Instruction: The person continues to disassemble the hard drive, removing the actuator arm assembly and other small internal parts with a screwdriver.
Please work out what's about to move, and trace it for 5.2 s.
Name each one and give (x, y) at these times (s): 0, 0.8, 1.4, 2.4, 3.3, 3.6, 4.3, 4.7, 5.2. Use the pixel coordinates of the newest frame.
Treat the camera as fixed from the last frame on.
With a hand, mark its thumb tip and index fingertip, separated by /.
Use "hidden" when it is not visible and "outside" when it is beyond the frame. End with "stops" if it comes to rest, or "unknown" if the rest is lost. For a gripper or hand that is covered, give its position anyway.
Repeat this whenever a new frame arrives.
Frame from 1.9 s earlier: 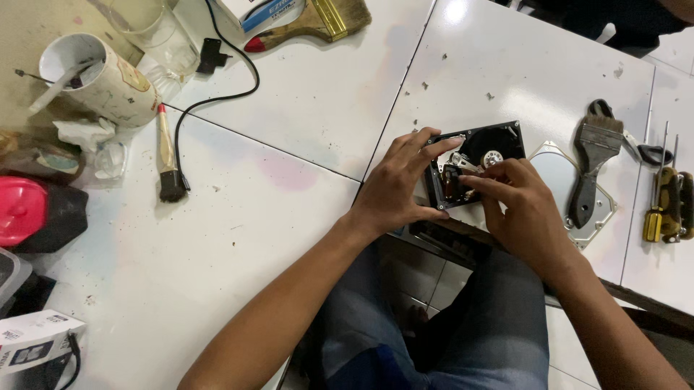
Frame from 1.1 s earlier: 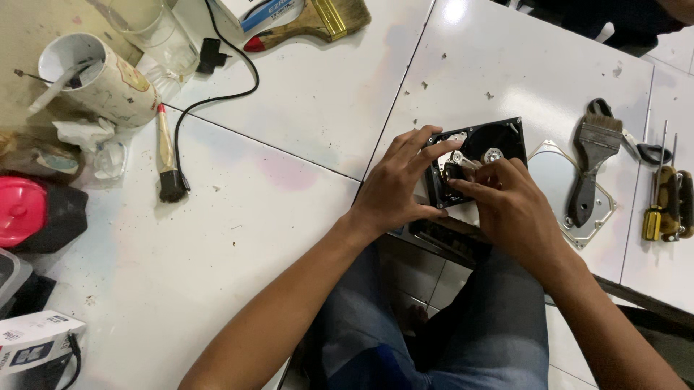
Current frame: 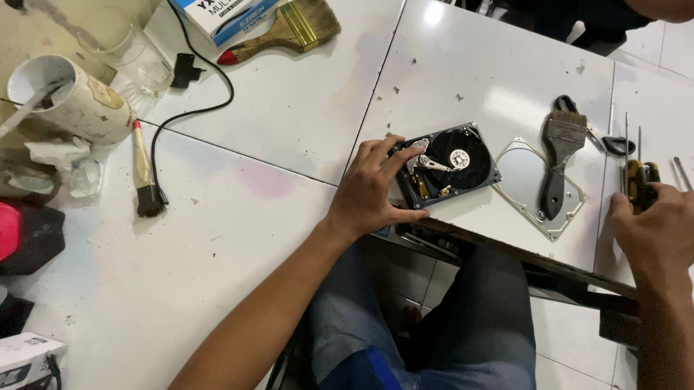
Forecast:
yellow and black folding key set: (647, 188) (520, 198) (435, 194) (462, 197) (440, 158) (445, 163) stops
left hand: (427, 221)/(423, 154) (445, 192)/(443, 161) (437, 184)/(440, 170) (441, 241)/(476, 187) (448, 202)/(449, 179) (453, 213)/(452, 185) (441, 192)/(454, 176) (441, 195)/(452, 178) (441, 198)/(455, 181)
right hand: (620, 201)/(653, 192) (543, 230)/(551, 216) (455, 232)/(485, 223) (447, 221)/(462, 217) (478, 209)/(480, 180) (476, 207)/(476, 186) (473, 210)/(474, 188) (468, 212)/(467, 191) (471, 215)/(468, 197)

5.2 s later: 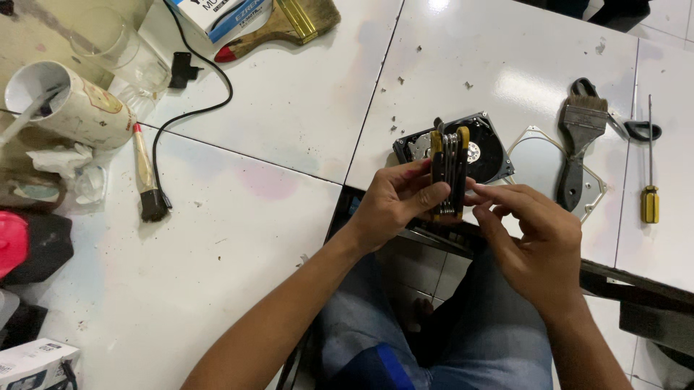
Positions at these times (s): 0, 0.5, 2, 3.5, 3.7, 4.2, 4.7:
yellow and black folding key set: (448, 172) (447, 171) (453, 175) (436, 171) (432, 165) stops
yellow-handled screwdriver: (651, 167) (651, 167) (651, 167) (660, 175) (625, 188) (493, 240) (491, 244)
left hand: (447, 196)/(463, 178) (442, 182)/(461, 178) (455, 192)/(459, 193) (438, 180)/(449, 175) (428, 170)/(441, 173) (424, 167)/(437, 166) (429, 172)/(438, 173)
right hand: (480, 213)/(476, 195) (478, 213)/(463, 206) (458, 195)/(463, 192) (661, 197)/(666, 192) (638, 208)/(618, 198) (517, 277)/(502, 248) (509, 274)/(494, 248)

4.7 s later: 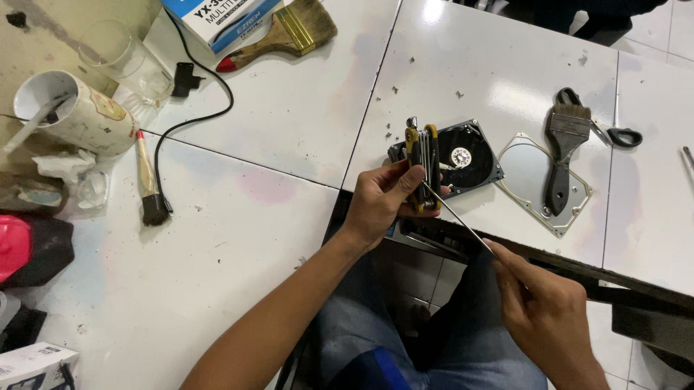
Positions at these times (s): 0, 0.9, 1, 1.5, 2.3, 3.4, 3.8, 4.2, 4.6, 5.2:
yellow and black folding key set: (423, 168) (455, 196) (461, 206) (469, 227) (465, 224) (450, 206) (451, 206) (455, 213) (462, 217) (435, 186)
yellow-handled screwdriver: (483, 243) (518, 262) (526, 269) (543, 277) (533, 265) (510, 254) (512, 254) (514, 250) (533, 251) (532, 229)
left hand: (423, 175)/(432, 177) (449, 213)/(460, 211) (456, 220)/(467, 219) (466, 234)/(472, 243) (465, 225)/(469, 240) (449, 220)/(461, 208) (449, 217)/(460, 209) (456, 228)/(464, 224) (458, 239)/(470, 230) (437, 223)/(439, 207)
right hand: (501, 274)/(486, 249) (529, 278)/(522, 259) (540, 292)/(533, 273) (565, 294)/(550, 280) (548, 279)/(535, 271) (534, 269)/(522, 258) (534, 270)/(524, 257) (535, 261)/(522, 256) (549, 269)/(543, 258) (531, 246)/(526, 283)

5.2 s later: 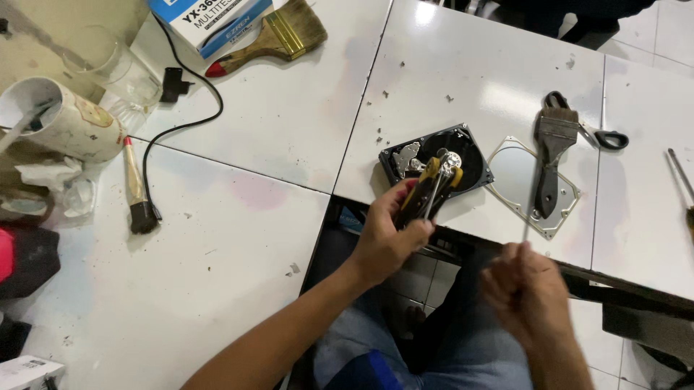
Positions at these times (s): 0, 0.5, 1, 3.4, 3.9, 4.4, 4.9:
yellow and black folding key set: (429, 192) (476, 243) (488, 264) (499, 309) (506, 303) (494, 284) (472, 252)
yellow-handled screwdriver: (526, 236) (536, 214) (558, 235) (566, 285) (566, 286) (566, 287) (529, 241)
left hand: (431, 229)/(433, 213) (486, 282)/(488, 260) (492, 296)/(510, 234) (511, 327)/(527, 270) (518, 341)/(541, 270) (490, 324)/(515, 260) (475, 298)/(482, 243)
right hand: (526, 252)/(521, 288) (501, 276)/(457, 255) (501, 304)/(475, 276) (335, 83)/(345, 80) unknown

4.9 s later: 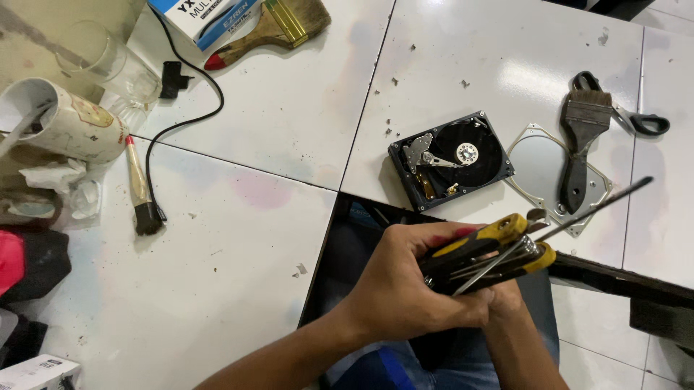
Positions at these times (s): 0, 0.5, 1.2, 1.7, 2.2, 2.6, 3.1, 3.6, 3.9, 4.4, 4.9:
yellow and black folding key set: (486, 257) (481, 249) (444, 198) (422, 183) (425, 182) (437, 178) (444, 188) (439, 187) (434, 187) (418, 195) (420, 191)
yellow-handled screwdriver: (548, 236) (543, 228) (491, 198) (499, 231) (488, 196) (477, 185) (481, 198) (476, 197) (476, 185) (471, 199) (467, 211)
left hand: (489, 308)/(496, 245) (483, 294)/(490, 245) (463, 233)/(457, 203) (409, 184)/(429, 172) (412, 180)/(430, 171) (431, 194)/(437, 178) (457, 228)/(449, 195) (454, 220)/(448, 176) (451, 215)/(444, 179) (431, 214)/(423, 191) (437, 209)/(423, 188)
right hand: (463, 280)/(452, 257) (463, 256)/(454, 243) (505, 237)/(479, 241) (514, 251)/(511, 244) (504, 207)/(509, 217) (492, 202)/(522, 228) (494, 216)/(533, 246) (489, 208)/(513, 225) (491, 195)/(510, 221) (544, 197)/(552, 220) (476, 222)/(498, 242)

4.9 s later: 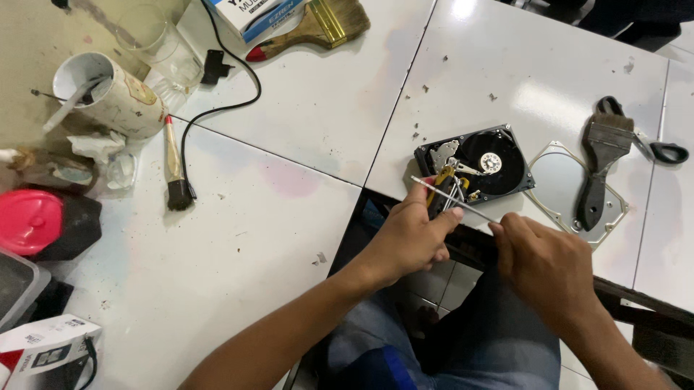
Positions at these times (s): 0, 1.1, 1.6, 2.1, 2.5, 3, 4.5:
yellow and black folding key set: (445, 195) (455, 199) (458, 203) (458, 204) (456, 203) (468, 208) (445, 192)
yellow-handled screwdriver: (486, 219) (507, 176) (517, 176) (507, 173) (509, 171) (521, 173) (548, 191)
left hand: (461, 212)/(446, 193) (468, 224)/(457, 199) (469, 228)/(460, 206) (471, 229)/(457, 205) (469, 227)/(456, 202) (480, 232)/(469, 207) (433, 216)/(468, 169)
right hand: (494, 230)/(515, 252) (513, 198)/(529, 226) (526, 197)/(539, 222) (514, 193)/(526, 224) (520, 195)/(533, 227) (557, 202)/(561, 235) (551, 224)/(527, 230)

